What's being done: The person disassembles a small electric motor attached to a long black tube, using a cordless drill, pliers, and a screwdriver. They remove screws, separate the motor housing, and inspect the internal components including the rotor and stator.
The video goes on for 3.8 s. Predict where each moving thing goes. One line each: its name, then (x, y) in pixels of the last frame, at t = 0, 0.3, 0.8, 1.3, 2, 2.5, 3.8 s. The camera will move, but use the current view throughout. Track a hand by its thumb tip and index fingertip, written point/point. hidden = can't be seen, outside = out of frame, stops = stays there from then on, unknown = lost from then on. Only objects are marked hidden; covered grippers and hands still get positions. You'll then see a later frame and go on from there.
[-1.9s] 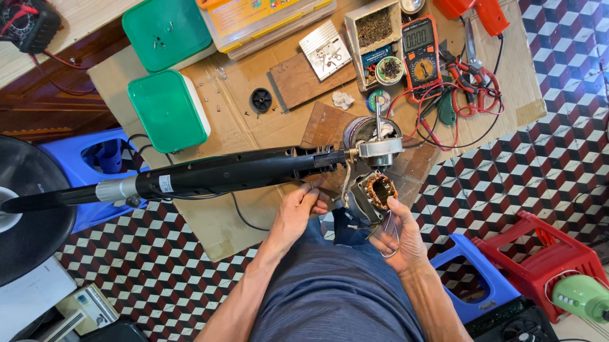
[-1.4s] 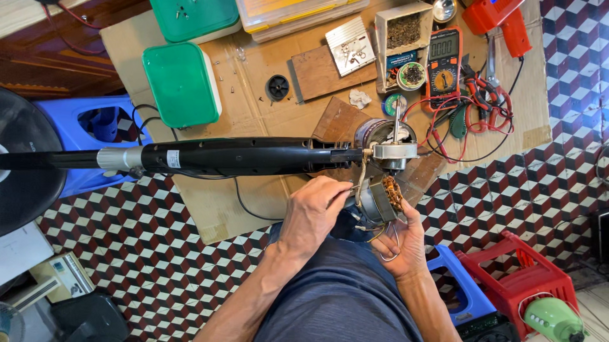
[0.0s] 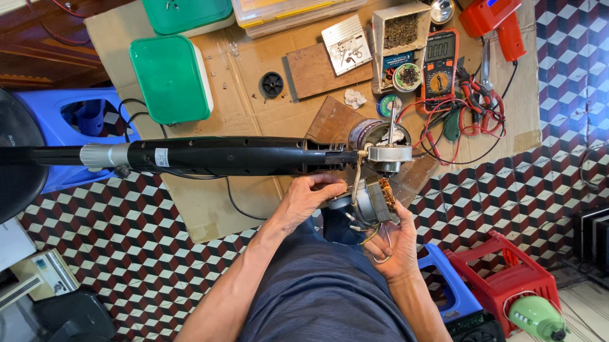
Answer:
left hand: (340, 189)/(342, 186) (345, 187)/(348, 185) (352, 188)/(356, 185) (349, 186)/(353, 177) (363, 199)/(353, 166) (371, 203)/(355, 162) (374, 215)/(341, 176)
right hand: (400, 203)/(374, 203) (406, 209)/(379, 209) (403, 213)/(375, 214) (402, 213)/(383, 211) (390, 216)/(378, 218) (385, 216)/(379, 212) (426, 91)/(427, 70)

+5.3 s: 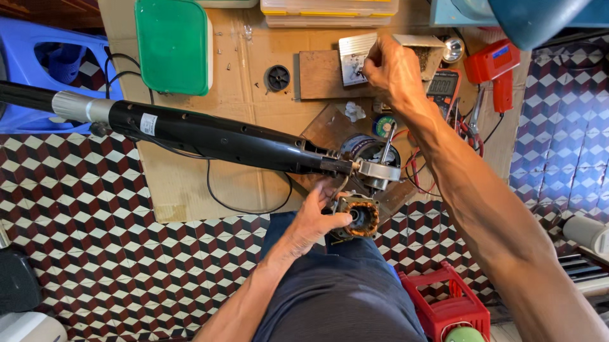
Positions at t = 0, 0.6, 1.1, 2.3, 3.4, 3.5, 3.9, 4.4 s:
motor stator with copper windings: (358, 216) (361, 225) (345, 221) (350, 219) (350, 216) stops
left hand: (348, 219)/(341, 180) (357, 228)/(343, 178) stops
right hand: (369, 60)/(374, 60) (383, 231)/(382, 217) (354, 219)/(358, 211) (359, 219)/(364, 214) (366, 227)/(366, 211) (373, 230)/(374, 207) (368, 241)/(368, 206) (364, 241)/(374, 203)

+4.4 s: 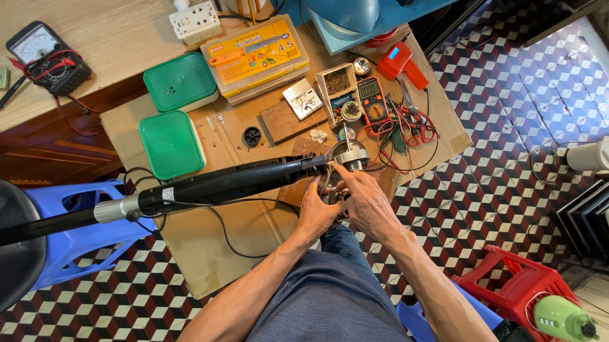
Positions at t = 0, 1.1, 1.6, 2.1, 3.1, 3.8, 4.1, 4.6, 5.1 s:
right hand: (350, 202)/(338, 165) (360, 194)/(345, 157) (358, 194)/(342, 156) (359, 197)/(340, 158) (355, 197)/(337, 159) (352, 195)/(345, 165) (342, 194)/(344, 184) stops

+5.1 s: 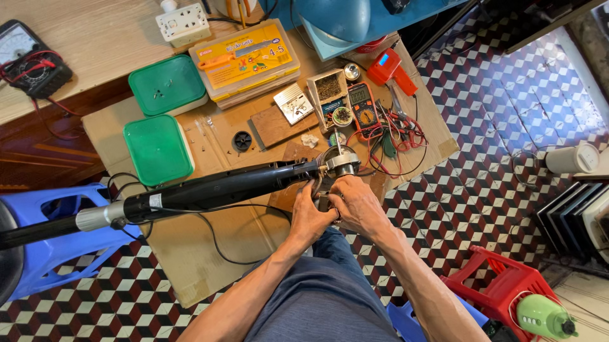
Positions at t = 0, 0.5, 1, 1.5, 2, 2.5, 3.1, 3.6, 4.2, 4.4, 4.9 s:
motor stator with copper windings: (325, 202) (325, 204) (326, 202) (326, 203) (327, 204) (325, 204) (328, 205) (329, 216) (327, 209) stops
red-handled pliers: (385, 121) (385, 121) (385, 121) (385, 121) (385, 121) (385, 121) (385, 121) (382, 135) (401, 122) (431, 138) (373, 200)
left hand: (336, 210)/(310, 178) (337, 209)/(313, 179) (337, 208)/(313, 179) (337, 207)/(313, 178) (340, 208)/(313, 178) (338, 206)/(313, 178) (336, 209)/(310, 181) (335, 221)/(307, 197) (334, 213)/(306, 191) (333, 212)/(308, 188) (337, 213)/(310, 188)
right hand: (333, 198)/(335, 194) (333, 197)/(336, 196) (333, 195)/(337, 193) (334, 195)/(335, 194) (342, 200)/(336, 195) (332, 202)/(334, 196) (369, 175)/(370, 169) (379, 134)/(388, 125) (403, 129)/(409, 124) (432, 151)/(432, 144) (379, 211)/(371, 203)

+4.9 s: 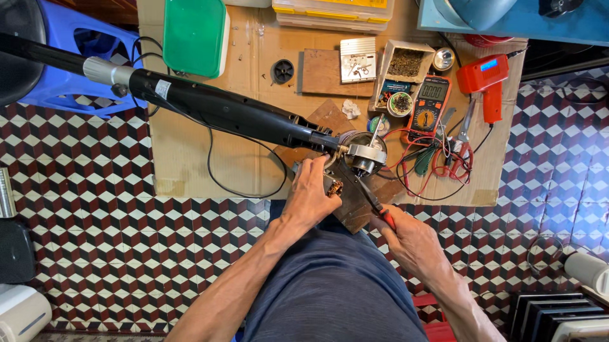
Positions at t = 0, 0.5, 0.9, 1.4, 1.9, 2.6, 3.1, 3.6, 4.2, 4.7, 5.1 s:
red-handled pliers: (378, 206) (361, 194) (360, 195) (361, 194) (360, 196) (364, 200) (367, 206) (358, 194) stops
right hand: (375, 220)/(374, 207) (383, 207)/(371, 180) (380, 207)/(372, 181) (379, 208)/(373, 183) (369, 206)/(373, 190) (362, 210)/(371, 223) (364, 214)/(364, 229) (372, 206)/(371, 185) stops

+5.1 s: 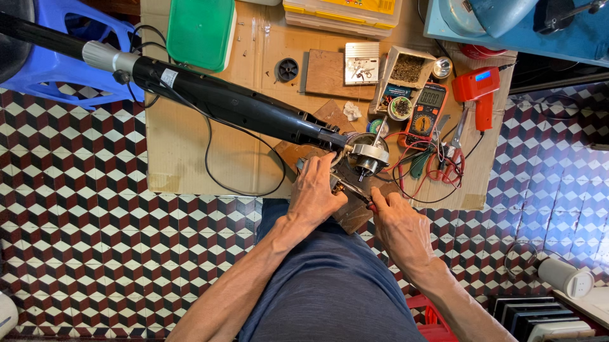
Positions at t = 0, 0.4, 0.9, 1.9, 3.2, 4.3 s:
motor stator with copper windings: (334, 183) (334, 183) (335, 183) (330, 185) (324, 193) (325, 180)
red-handled pliers: (362, 198) (362, 197) (362, 197) (368, 202) (362, 247) (361, 207)
left hand: (343, 192)/(332, 153) (343, 193)/(332, 154) (342, 194)/(332, 153) (338, 191)/(331, 154) (323, 204)/(327, 165) (318, 192)/(329, 169)
right hand: (373, 209)/(374, 189) (374, 210)/(375, 189) (371, 210)/(373, 192) (363, 204)/(373, 221) (358, 242)/(347, 238) (359, 217)/(364, 217)

